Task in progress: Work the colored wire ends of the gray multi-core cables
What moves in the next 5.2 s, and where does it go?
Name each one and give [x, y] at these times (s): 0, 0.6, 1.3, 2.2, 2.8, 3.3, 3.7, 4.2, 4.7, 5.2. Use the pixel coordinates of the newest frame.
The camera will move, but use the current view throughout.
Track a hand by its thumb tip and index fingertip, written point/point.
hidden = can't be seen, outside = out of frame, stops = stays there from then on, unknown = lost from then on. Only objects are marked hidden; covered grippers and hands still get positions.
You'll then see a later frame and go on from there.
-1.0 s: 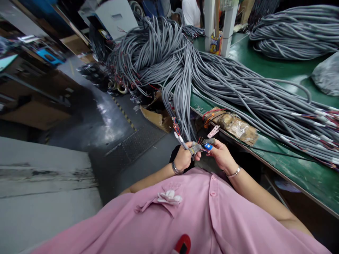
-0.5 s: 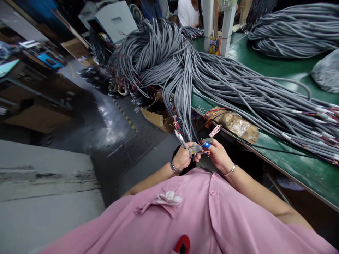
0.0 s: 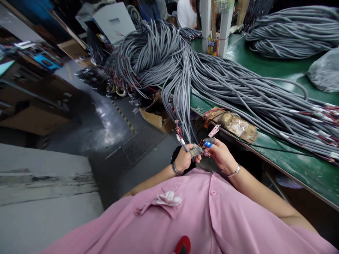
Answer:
bunch of gray multi-core cables with colored wire ends: [185, 144] [184, 144] [185, 144] [187, 146] [186, 139] [191, 134] stops
left hand: [200, 149]/[199, 153] [200, 148]/[199, 152] [200, 149]/[200, 153] [203, 151]/[202, 156] [203, 145]/[203, 149] [208, 142]/[207, 146] [209, 142]/[207, 147] [207, 145]/[205, 150] [206, 142]/[207, 146] [206, 142]/[206, 147]
right hand: [207, 144]/[207, 143] [213, 142]/[213, 140] [207, 148]/[209, 148] [206, 151]/[207, 152] [224, 132]/[216, 137] [223, 129]/[214, 134] [222, 126]/[213, 131] stops

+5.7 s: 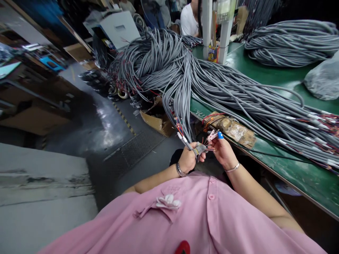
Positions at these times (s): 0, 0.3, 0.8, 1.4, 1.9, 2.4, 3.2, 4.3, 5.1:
bunch of gray multi-core cables with colored wire ends: [187, 142] [188, 140] [185, 144] [186, 140] [188, 140] [190, 148] [191, 149] [191, 138] [187, 142]
left hand: [204, 147]/[203, 151] [205, 145]/[204, 150] [203, 149]/[201, 154] [203, 144]/[203, 149] [204, 146]/[204, 150] [207, 157]/[204, 161] [207, 157]/[206, 161] [208, 146]/[207, 150] [205, 146]/[205, 150]
right hand: [219, 133]/[212, 136] [217, 132]/[213, 134] [223, 133]/[211, 138] [217, 132]/[213, 137] [220, 132]/[213, 136] [205, 149]/[206, 151] [204, 151]/[206, 153] [220, 132]/[212, 138] [221, 132]/[213, 136]

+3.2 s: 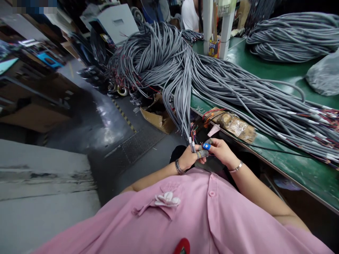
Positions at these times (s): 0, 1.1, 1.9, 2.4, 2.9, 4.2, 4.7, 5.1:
bunch of gray multi-core cables with colored wire ends: [192, 144] [191, 134] [188, 137] [189, 135] [190, 142] stops
left hand: [208, 152]/[206, 156] [208, 141]/[207, 145] [206, 141]/[205, 145] [207, 139]/[206, 143] [207, 148]/[205, 152] [206, 146]/[207, 151] stops
right hand: [205, 146]/[206, 148] [220, 127]/[212, 134] [221, 127]/[213, 131] [221, 125]/[212, 131] [211, 141]/[209, 145] [209, 143]/[210, 146] [206, 141]/[208, 145] [209, 142]/[209, 144]

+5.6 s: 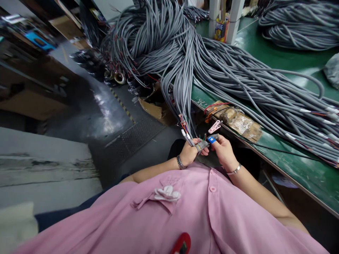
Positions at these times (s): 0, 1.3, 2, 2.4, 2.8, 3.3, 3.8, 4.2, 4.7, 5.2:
bunch of gray multi-core cables with colored wire ends: [189, 138] [190, 129] [193, 129] [190, 132] [190, 136] [189, 139] [188, 130] [191, 128] [192, 129] [189, 132]
right hand: [210, 138]/[210, 141] [222, 127]/[214, 131] [225, 125]/[216, 129] [224, 126]/[214, 131] [208, 143]/[208, 143] [215, 135]/[217, 139] [224, 126]/[215, 131] [225, 122]/[214, 127] [224, 123]/[215, 128] [224, 126]/[213, 133]

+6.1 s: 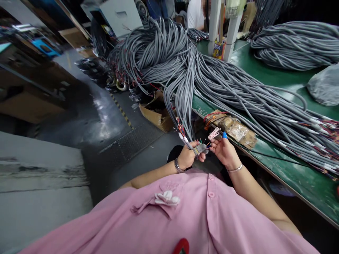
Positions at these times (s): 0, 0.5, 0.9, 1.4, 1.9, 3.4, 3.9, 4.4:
bunch of gray multi-core cables with colored wire ends: [187, 141] [191, 137] [191, 137] [190, 142] [195, 147] [188, 146] stops
left hand: [204, 146]/[205, 153] [208, 142]/[210, 148] [208, 142]/[210, 149] [206, 146]/[207, 152] [212, 157]/[208, 160] [205, 150]/[205, 158] stops
right hand: [220, 134]/[213, 138] [222, 132]/[211, 138] [223, 130]/[213, 133] [221, 135]/[210, 142] [208, 148]/[207, 151] [206, 148]/[206, 149] [206, 148]/[207, 151] [208, 149]/[209, 150]

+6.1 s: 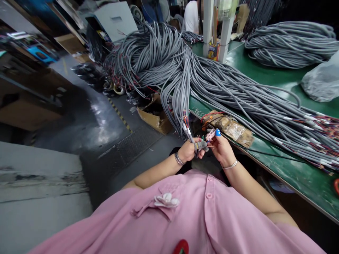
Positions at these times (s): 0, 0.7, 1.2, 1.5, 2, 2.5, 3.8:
bunch of gray multi-core cables with colored wire ends: [190, 135] [186, 138] [188, 137] [186, 140] [186, 138] [186, 140] [184, 143]

